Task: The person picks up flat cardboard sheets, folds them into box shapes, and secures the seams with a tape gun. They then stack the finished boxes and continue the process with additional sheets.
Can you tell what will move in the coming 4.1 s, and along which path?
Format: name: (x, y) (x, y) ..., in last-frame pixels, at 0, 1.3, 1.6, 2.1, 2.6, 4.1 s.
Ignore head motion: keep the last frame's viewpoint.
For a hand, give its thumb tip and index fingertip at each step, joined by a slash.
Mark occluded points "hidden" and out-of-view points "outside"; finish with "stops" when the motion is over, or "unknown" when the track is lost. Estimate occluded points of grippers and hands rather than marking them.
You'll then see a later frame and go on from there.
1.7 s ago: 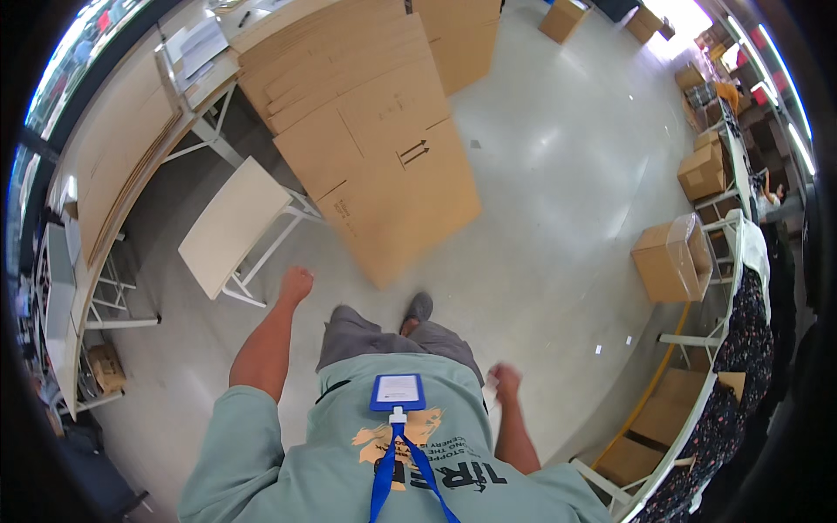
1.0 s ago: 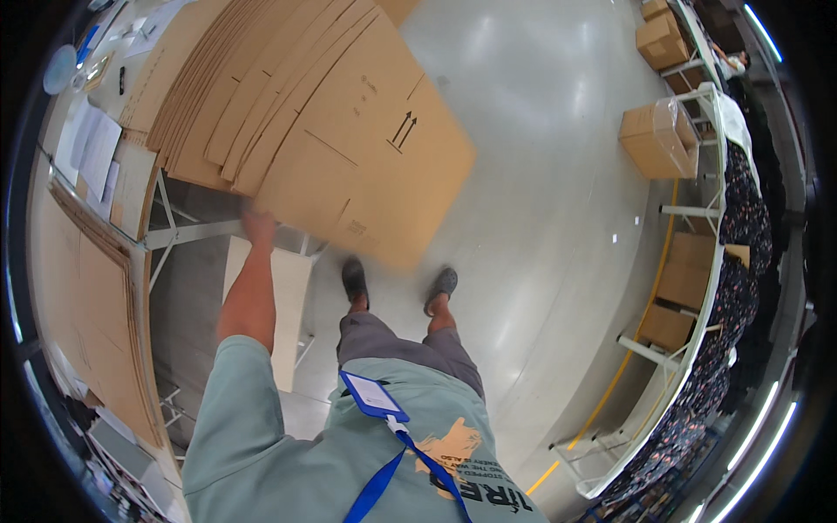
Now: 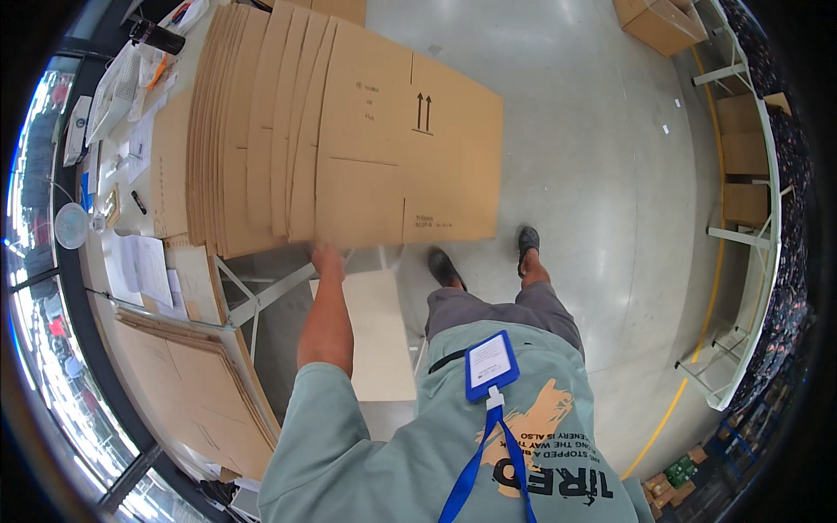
flat cardboard box: (405, 144) (408, 145) (409, 144) (414, 144) (418, 138) (506, 130)
left hand: (327, 237)/(328, 245) (324, 237)/(328, 244) (328, 236)/(329, 239) (332, 235)/(329, 235) (338, 231)/(335, 232) (530, 230)/(503, 195)
right hand: (571, 389)/(563, 394) (555, 392)/(548, 397) (555, 391)/(548, 396) (556, 386)/(549, 391) (561, 377)/(555, 382) (567, 372)/(562, 377)

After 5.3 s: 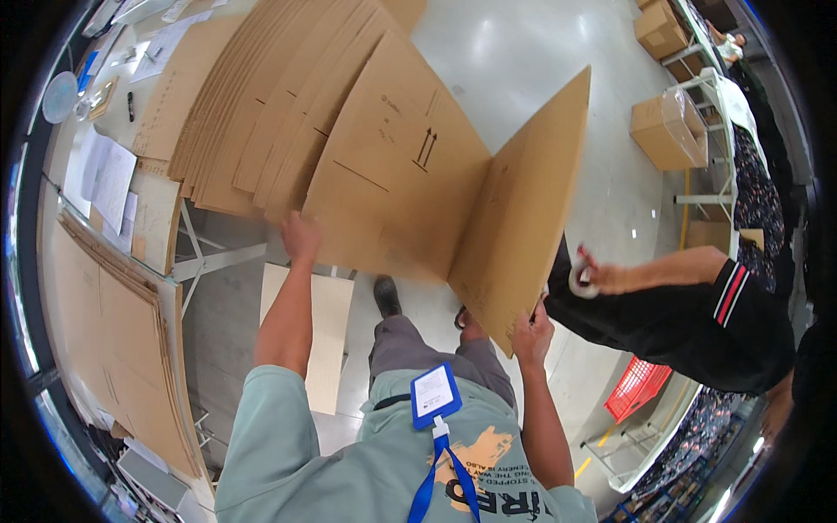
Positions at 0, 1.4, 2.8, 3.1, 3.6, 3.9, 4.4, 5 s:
flat cardboard box: (521, 216) (511, 185) (475, 255) (510, 244) (516, 249) (508, 250) (494, 245) (495, 238)
Trillora cardboard box: (395, 170) (533, 203) (592, 178) (602, 123) (593, 120) (591, 126) (600, 158) (574, 202)
left hand: (317, 220)/(296, 215) (539, 218)/(508, 221) (573, 159)/(549, 167) (561, 151)/(556, 171) (555, 157)/(551, 168) (552, 155)/(551, 167) (553, 153)/(552, 167) (565, 163)/(562, 171)
right hand: (524, 308)/(527, 295) (527, 285)/(523, 251) (566, 113)/(556, 101) (575, 114)/(564, 110) (573, 114)/(562, 111) (568, 110)/(560, 107) (571, 109)/(561, 107) (543, 133)/(535, 132)

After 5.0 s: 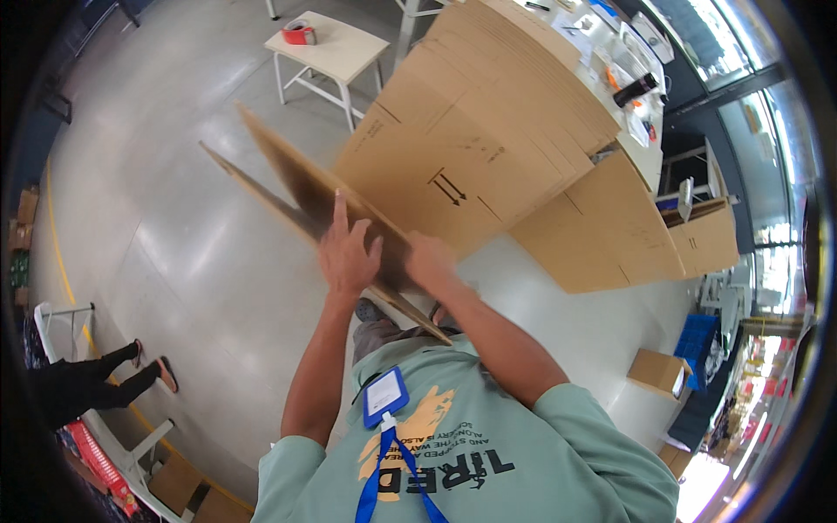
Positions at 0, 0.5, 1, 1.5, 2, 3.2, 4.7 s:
flat cardboard box: (320, 242) (357, 202) (391, 178) stops
Trillora cardboard box: (333, 203) (609, 195) (668, 318) (659, 353) (619, 287) (492, 460) (403, 426)
left hand: (373, 241)/(366, 227) (428, 219)/(430, 199) (546, 271)/(525, 232) (547, 294)/(551, 279) (478, 306)/(468, 291) (504, 469)/(511, 471) (422, 463)/(421, 467)
right hand: (411, 249)/(414, 246) (728, 328)/(734, 310) (728, 465)/(741, 459) (717, 416)/(723, 408) (697, 292)/(697, 284) (511, 281)/(513, 275) (494, 293)/(496, 289)

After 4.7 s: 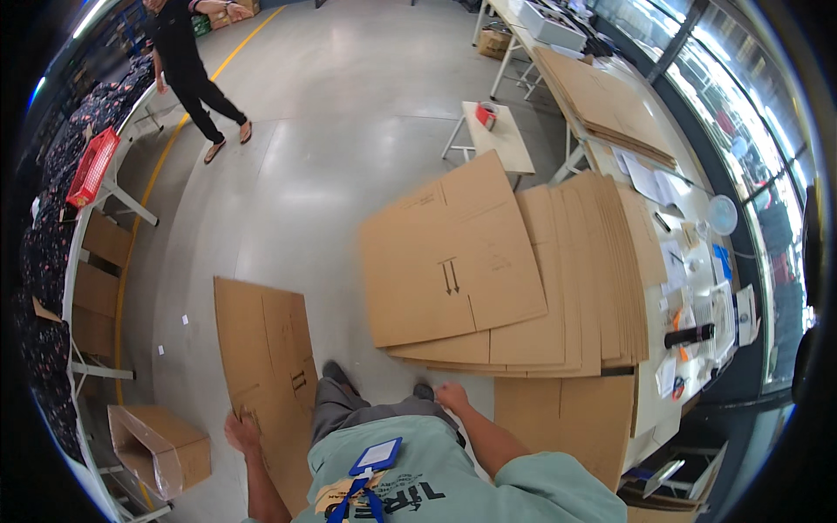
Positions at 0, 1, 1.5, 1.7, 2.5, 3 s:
Trillora cardboard box: (268, 379) (314, 99) (339, 97) (338, 99) (334, 84) (330, 94)
left hand: (242, 410)/(237, 413) (297, 83)/(293, 88) (329, 81)/(329, 87) (331, 87)/(332, 92) (311, 82)/(315, 78) (292, 106)/(295, 103)
right hand: (431, 391)/(436, 392) (265, 130)/(287, 124) (309, 100)/(322, 102) (318, 101)/(328, 108) (352, 88)/(354, 94) (364, 79)/(368, 82)

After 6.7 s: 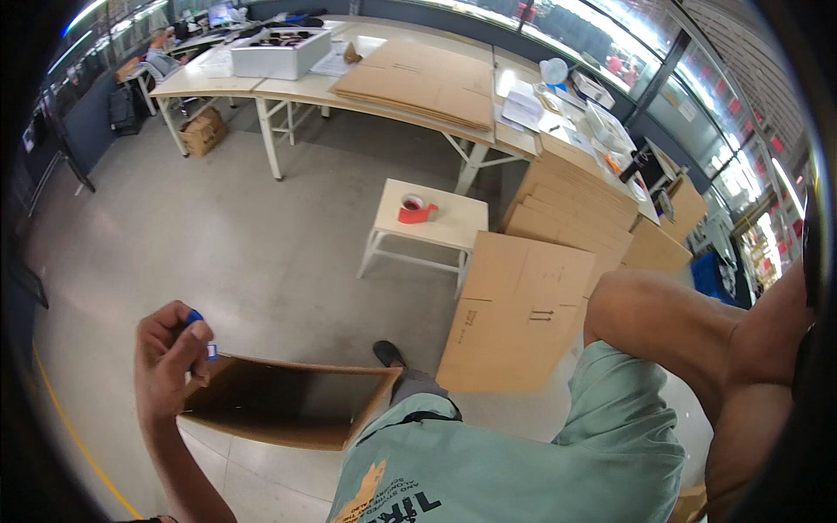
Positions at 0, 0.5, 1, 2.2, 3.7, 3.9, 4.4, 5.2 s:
Trillora cardboard box: (288, 403) (288, 403) (288, 403) (288, 403) (320, 386) (319, 387) stops
blue lanyard with ID badge: (203, 337) (263, 222) hidden (324, 77) stops
left hand: (205, 322)/(205, 342) (224, 94)/(223, 108) unknown

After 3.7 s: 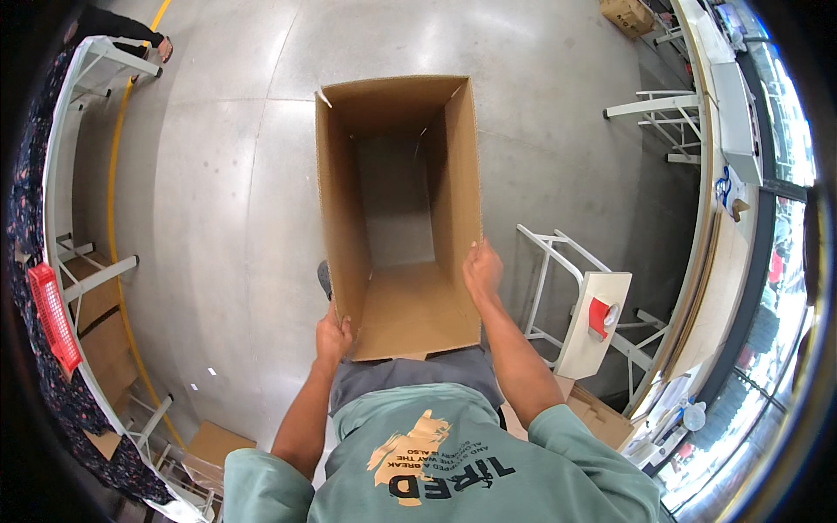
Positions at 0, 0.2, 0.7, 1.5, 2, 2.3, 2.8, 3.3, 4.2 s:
Trillora cardboard box: (399, 222) (397, 220) (391, 214) (391, 218) (392, 226) (397, 220) (409, 231) (385, 206) (391, 210)
left hand: (346, 317)/(338, 293) (357, 316)/(344, 289) (371, 83)/(365, 49) (372, 150)/(375, 120) (389, 156)/(382, 119) (384, 147)/(375, 127) (379, 155)/(377, 141) (379, 163)/(377, 152) (394, 203)/(373, 183)
right hand: (472, 244)/(477, 242) (476, 251)/(480, 246) (473, 257)/(477, 246) (467, 265)/(477, 242) (415, 322)/(417, 318) (410, 289)/(417, 274) (478, 266)/(491, 245) (421, 263)/(428, 238) (437, 248)/(446, 224)

